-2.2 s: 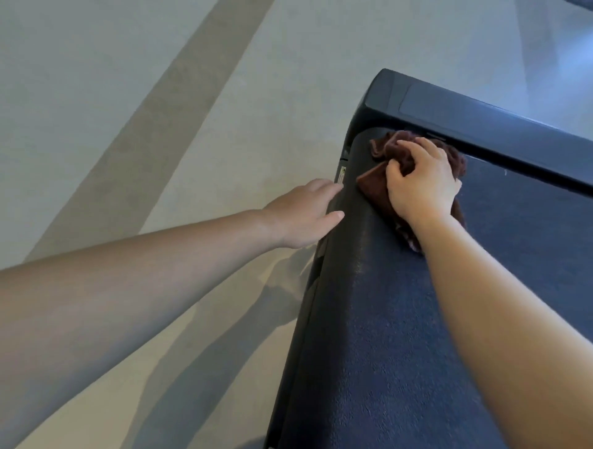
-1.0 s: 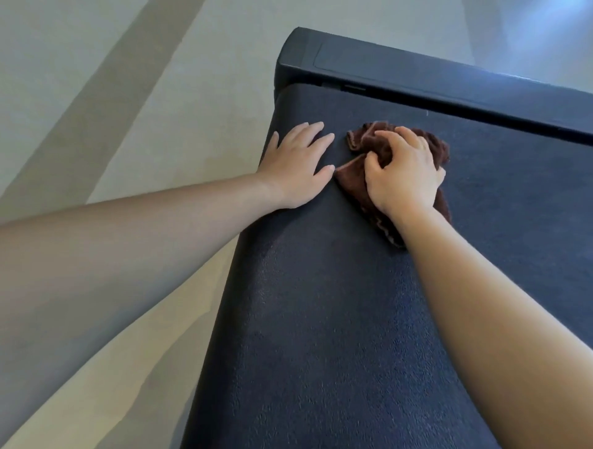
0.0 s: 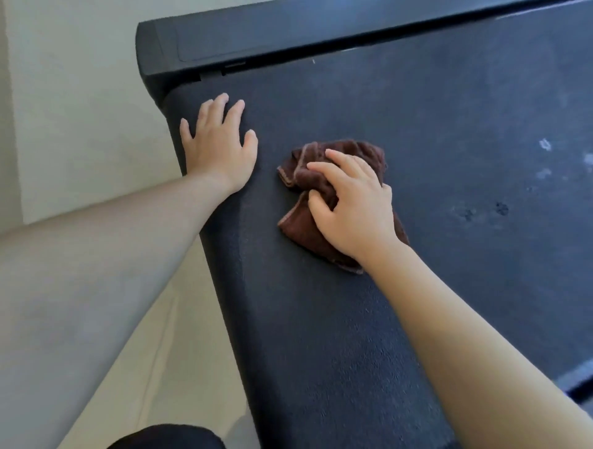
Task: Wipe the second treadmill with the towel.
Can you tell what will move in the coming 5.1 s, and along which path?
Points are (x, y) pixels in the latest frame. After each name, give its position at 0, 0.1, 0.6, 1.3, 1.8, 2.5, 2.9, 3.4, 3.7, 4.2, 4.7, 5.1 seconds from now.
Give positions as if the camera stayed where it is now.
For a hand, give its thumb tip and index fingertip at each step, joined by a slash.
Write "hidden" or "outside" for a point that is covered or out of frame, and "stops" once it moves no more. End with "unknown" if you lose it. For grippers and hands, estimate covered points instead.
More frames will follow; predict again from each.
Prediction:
brown towel: (338, 199) (353, 261) (365, 327) (350, 398) (429, 361) (456, 350) (454, 381) (456, 328) (462, 382) (462, 290) (468, 244) (467, 201)
left hand: (249, 129)/(239, 100) (248, 129)/(240, 101) (283, 284)/(273, 237) (268, 281)/(270, 244) (323, 275)/(320, 235) (338, 291)/(335, 249) (339, 292)/(336, 252) (340, 290)/(338, 251) (386, 275)/(394, 238) (377, 192)/(381, 155) stops
right hand: (311, 191)/(307, 164) (322, 249)/(319, 218) (326, 320)/(322, 282) (309, 390)/(311, 350) (407, 335)/(411, 304) (437, 327)/(438, 296) (430, 360)/(438, 321) (438, 300)/(442, 270) (425, 376)/(441, 322) (440, 265)/(451, 237) (449, 217)/(457, 196) (446, 177)/(450, 157)

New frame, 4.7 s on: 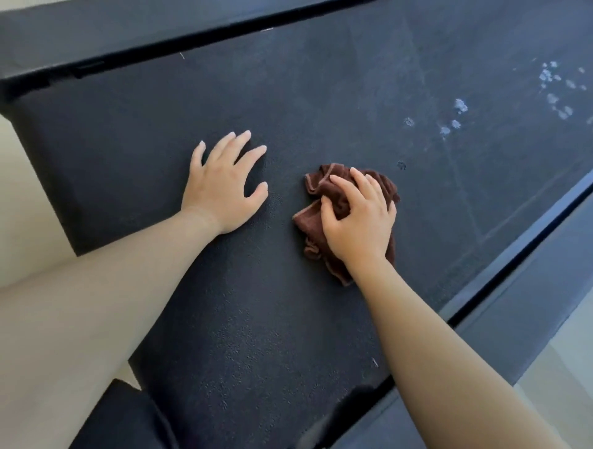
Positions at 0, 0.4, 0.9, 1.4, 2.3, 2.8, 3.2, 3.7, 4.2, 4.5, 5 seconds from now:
brown towel: (345, 219) (343, 181) (345, 183) (295, 110) (249, 103) (246, 72) (296, 109) (300, 53) (318, 112) (335, 142) (339, 171)
left hand: (263, 182)/(261, 147) (261, 183)/(260, 148) (254, 140)/(254, 104) (219, 88)/(219, 59) (181, 81)/(175, 51) (185, 84)/(178, 52) (241, 80)/(230, 52) (241, 74)/(236, 47) (245, 81)/(236, 53) (272, 154)/(255, 123) (276, 177)/(260, 145)
right hand: (324, 197)/(330, 177) (320, 161)/(323, 141) (321, 163)/(324, 142) (269, 84)/(270, 69) (222, 83)/(224, 64) (217, 48)/(219, 33) (285, 82)/(283, 73) (284, 26)/(281, 18) (298, 94)/(293, 86) (316, 125)/(311, 116) (318, 153)/(311, 142)

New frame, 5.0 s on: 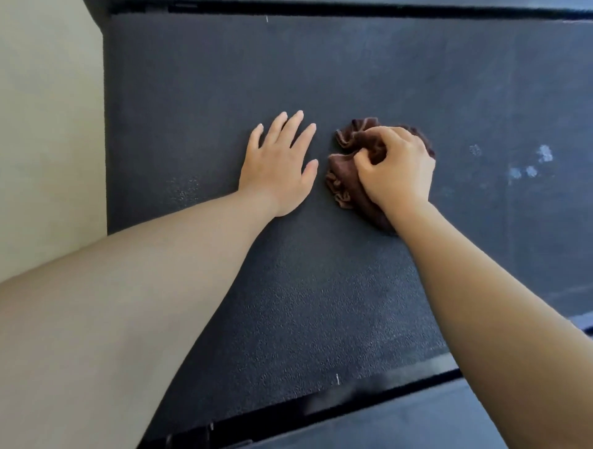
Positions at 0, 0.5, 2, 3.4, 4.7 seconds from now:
brown towel: (379, 173) (371, 295) (457, 285) (484, 295) (461, 117)
left hand: (312, 158)/(308, 123) (314, 160)/(311, 127) (364, 231)/(353, 194) (384, 263)/(377, 232) (400, 112)/(386, 86)
right hand: (363, 147)/(360, 135) (360, 279)/(370, 255) (435, 276)/(425, 256) (473, 286)/(458, 271) (456, 92)/(446, 84)

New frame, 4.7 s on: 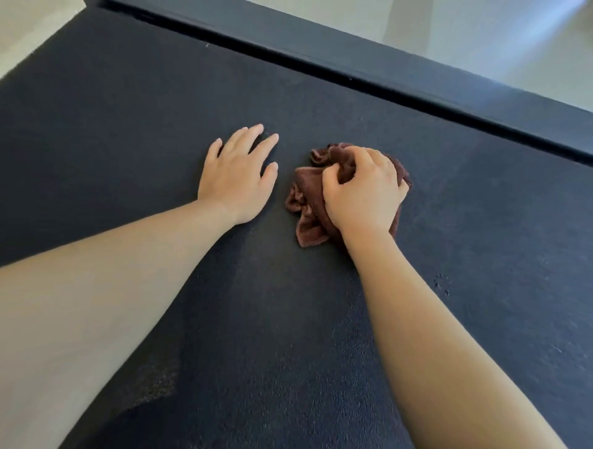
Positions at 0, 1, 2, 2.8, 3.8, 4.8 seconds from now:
brown towel: (346, 194) (361, 239) (424, 230) (419, 152) (418, 286) outside
left hand: (271, 160)/(272, 131) (270, 158)/(270, 131) (344, 212)/(342, 175) (349, 150)/(348, 123) (353, 150)/(350, 126) (333, 284)/(335, 243)
right hand: (335, 162)/(338, 153) (346, 213)/(347, 200) (417, 199)/(415, 186) (411, 122)/(410, 116) (409, 262)/(410, 246) (387, 443)/(385, 402)

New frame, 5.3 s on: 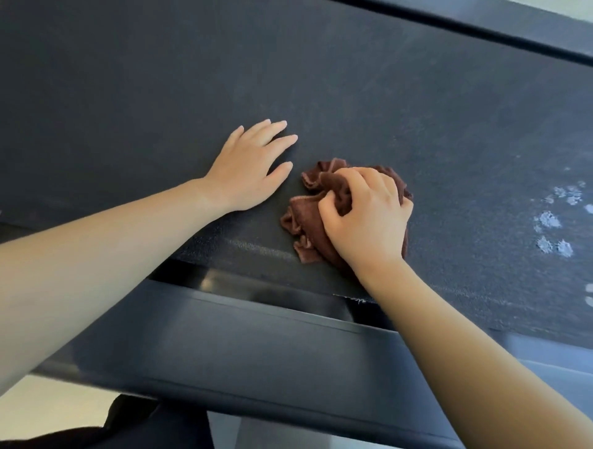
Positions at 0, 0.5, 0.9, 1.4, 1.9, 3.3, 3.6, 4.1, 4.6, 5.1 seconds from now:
brown towel: (346, 214) (433, 236) (433, 225) (442, 179) (445, 104) (454, 129) (455, 160) (496, 248) (486, 229) (490, 225)
left hand: (287, 161)/(294, 132) (351, 187)/(362, 159) (358, 179)/(368, 154) (390, 125)/(397, 100) (397, 71)/(396, 45) (395, 68)/(390, 47) (402, 109)/(394, 78) (431, 190)/(431, 148) (428, 192)/(434, 153) (432, 191)/(432, 158)
right hand: (329, 191)/(330, 177) (432, 207)/(431, 197) (426, 199)/(425, 189) (437, 150)/(438, 143) (442, 72)/(440, 69) (451, 100)/(449, 98) (452, 133)/(448, 127) (487, 222)/(493, 200) (466, 203)/(466, 183) (469, 205)/(466, 187)

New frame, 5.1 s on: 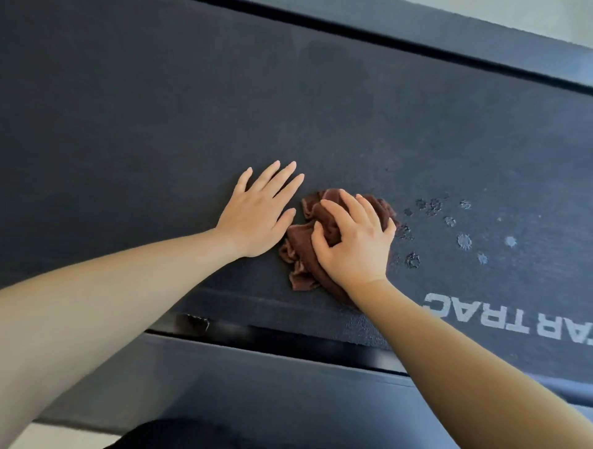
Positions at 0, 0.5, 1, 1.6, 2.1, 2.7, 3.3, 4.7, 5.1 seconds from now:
brown towel: (337, 242) (360, 265) (401, 239) (405, 271) (378, 202) (347, 103) (340, 91) (388, 95) (420, 168)
left hand: (291, 208)/(297, 175) (294, 207)/(296, 173) (333, 205)/(316, 170) (335, 205)/(324, 171) (316, 154)/(309, 125) (295, 104)/(287, 75) (292, 98)/(281, 75) (343, 113)/(334, 87) (345, 112)/(336, 88)
right hand: (317, 223)/(320, 205) (340, 254)/(336, 235) (386, 224)/(381, 208) (388, 254)/(383, 236) (362, 178)/(359, 167) (330, 79)/(327, 72) (324, 70)/(321, 63) (379, 70)/(374, 62) (410, 146)/(406, 135)

